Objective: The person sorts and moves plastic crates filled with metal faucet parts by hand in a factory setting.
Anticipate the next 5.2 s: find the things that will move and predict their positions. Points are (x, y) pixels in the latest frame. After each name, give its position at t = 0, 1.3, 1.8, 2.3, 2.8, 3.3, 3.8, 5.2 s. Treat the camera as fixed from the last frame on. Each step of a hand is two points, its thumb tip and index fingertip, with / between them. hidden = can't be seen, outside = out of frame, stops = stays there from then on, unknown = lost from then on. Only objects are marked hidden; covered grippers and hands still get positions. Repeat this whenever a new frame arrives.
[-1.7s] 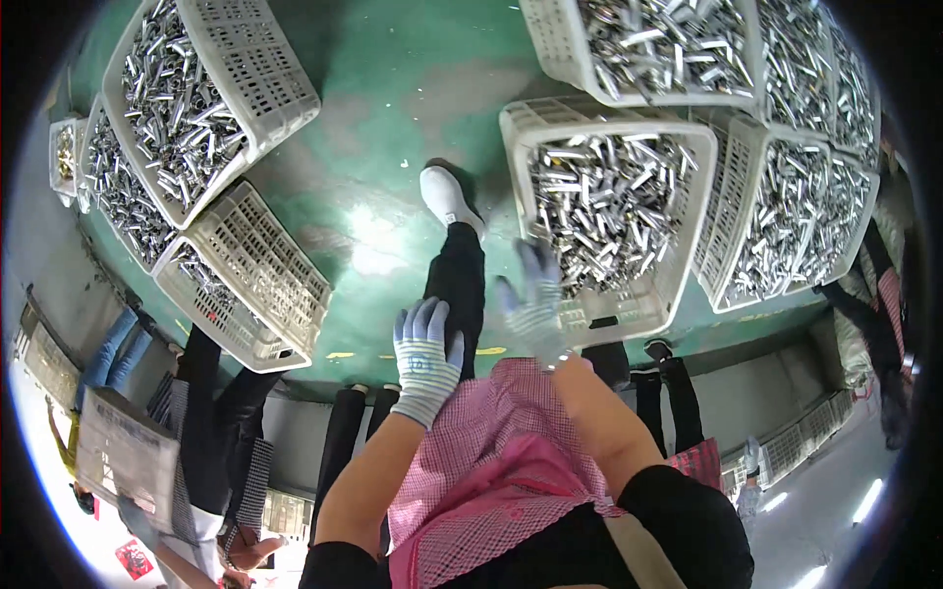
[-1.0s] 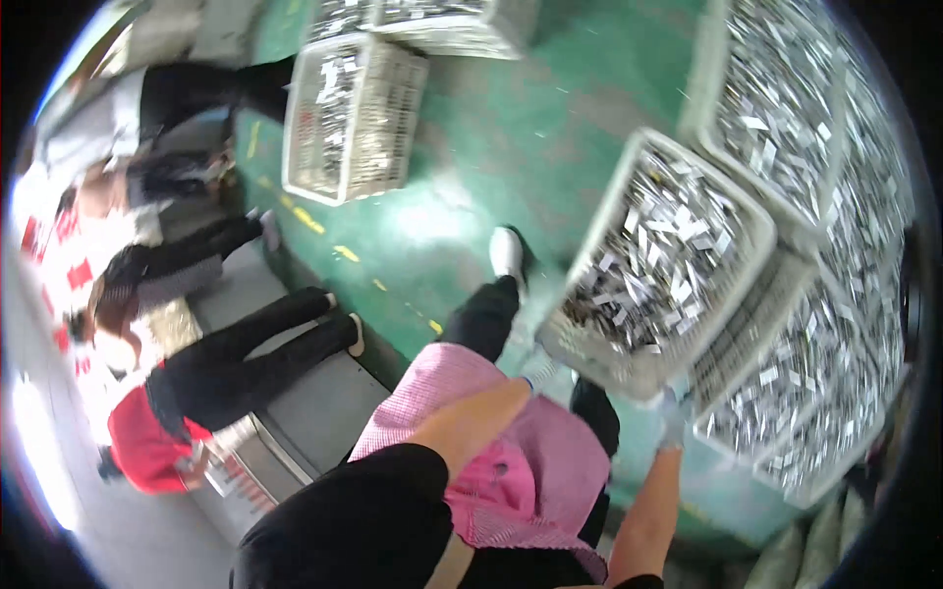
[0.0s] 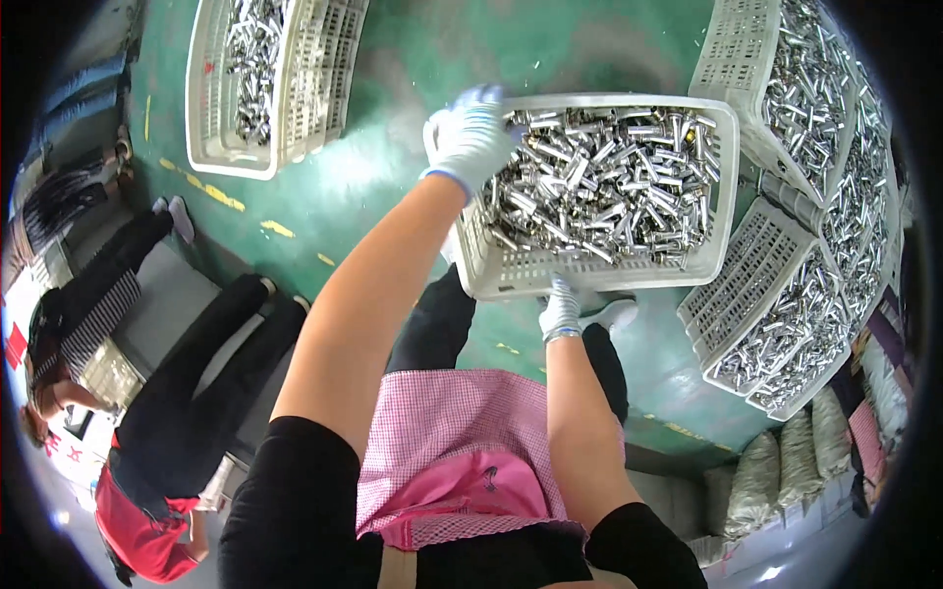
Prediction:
white plastic crate of metal faucet tubes: (601, 191) (600, 181) (496, 202) (369, 91) (373, 50) (305, 39) (270, 34) (153, 52)
left hand: (510, 126)/(489, 91) (552, 135)/(540, 138) (392, 248)/(394, 246) (256, 174)/(278, 197) (269, 152)/(291, 183) (260, 162)/(279, 180) (244, 154)/(263, 173) (241, 159)/(263, 168)
right hand: (545, 275)/(552, 270) (672, 258)/(675, 264) (642, 206)/(657, 195) outside outside unknown

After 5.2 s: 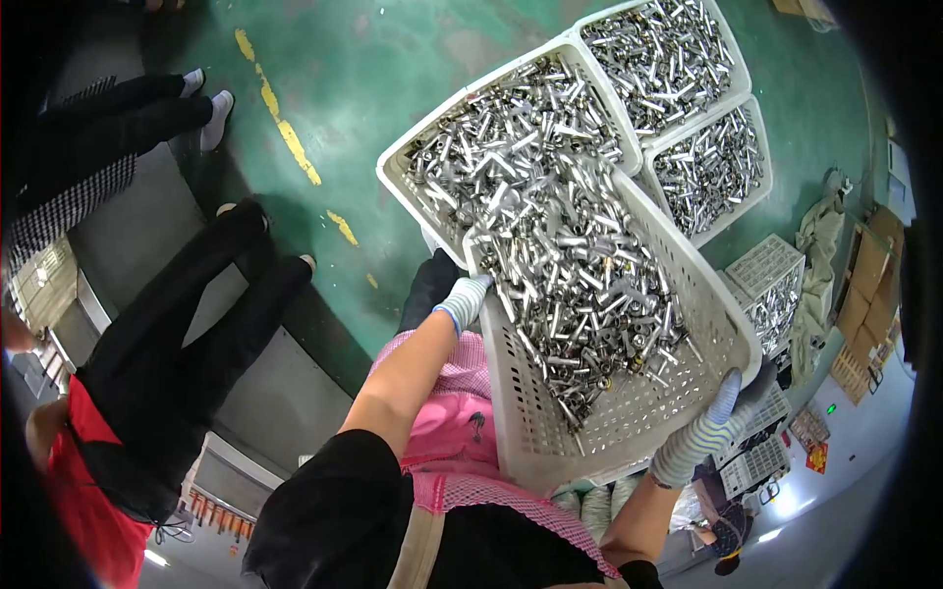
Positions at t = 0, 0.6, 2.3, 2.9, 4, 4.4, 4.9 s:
white plastic crate of metal faucet tubes: (597, 317) (597, 323) (592, 288) (599, 286) (606, 278) (606, 278) (599, 285)
chrome faucet tube: hidden hidden hidden hidden hidden (534, 260) (506, 261)
left hand: (488, 276)/(489, 283) (481, 255)/(481, 265) (547, 301)/(539, 299) (551, 311)/(546, 305) (496, 183)/(526, 171) (493, 241)/(512, 222) (504, 270)/(504, 261)
right hand: (734, 374)/(766, 365) (653, 394)/(715, 395) (651, 370)/(664, 361) (628, 335)/(636, 323) (532, 134)/(527, 107) (554, 266)/(566, 250) (635, 348)/(646, 364)

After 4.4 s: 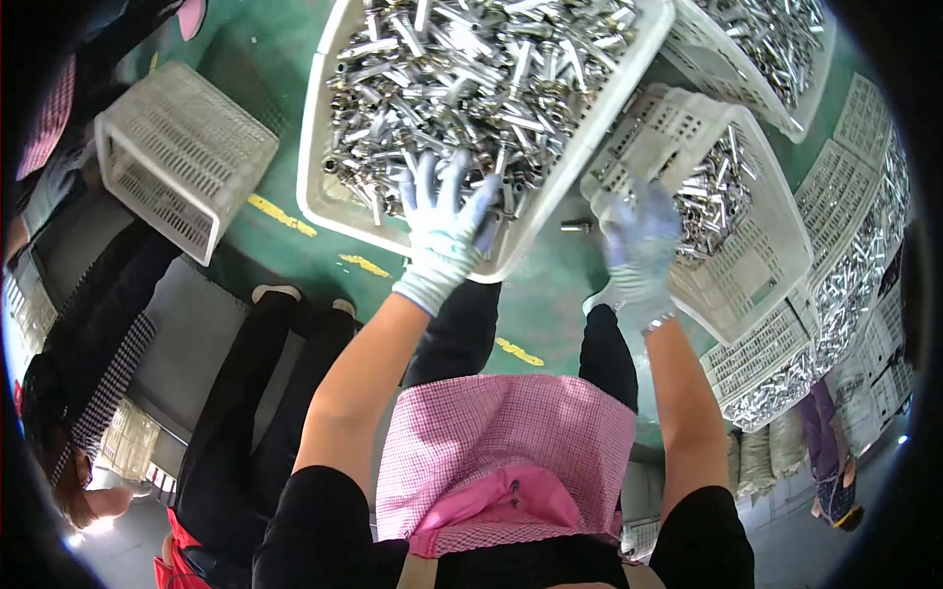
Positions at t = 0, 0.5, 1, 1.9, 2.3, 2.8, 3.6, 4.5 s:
white plastic crate of metal faucet tubes: (707, 209) (698, 208) (694, 223) (688, 234) (683, 229) (684, 224) (702, 221) (781, 312)
white plastic crate of flat metal plates: hidden hidden hidden hidden (713, 112) (713, 112) (713, 112) (325, 29)
chrome faucet tube: (576, 227) (568, 223) (551, 159) hidden hidden hidden hidden hidden
chrome faucet tube: (633, 133) (633, 133) (633, 133) (659, 152) (619, 156) (697, 234) hidden hidden
chrome faucet tube: (655, 114) (655, 114) (655, 114) (669, 114) (633, 128) (735, 205) hidden hidden
left hand: (500, 222)/(509, 184) (569, 237)/(566, 224) (570, 169)/(545, 161) (609, 101)/(595, 92) (573, 123)/(562, 110) (620, 164)/(614, 149) (447, 292)/(420, 265) (186, 172)/(197, 167)
right hand: (613, 224)/(621, 190) (766, 283)/(783, 300) (778, 291)/(790, 305) (778, 295)/(784, 306) (776, 291)/(782, 303) (776, 292)/(780, 304) (740, 290)/(759, 290) (735, 64)/(744, 63)

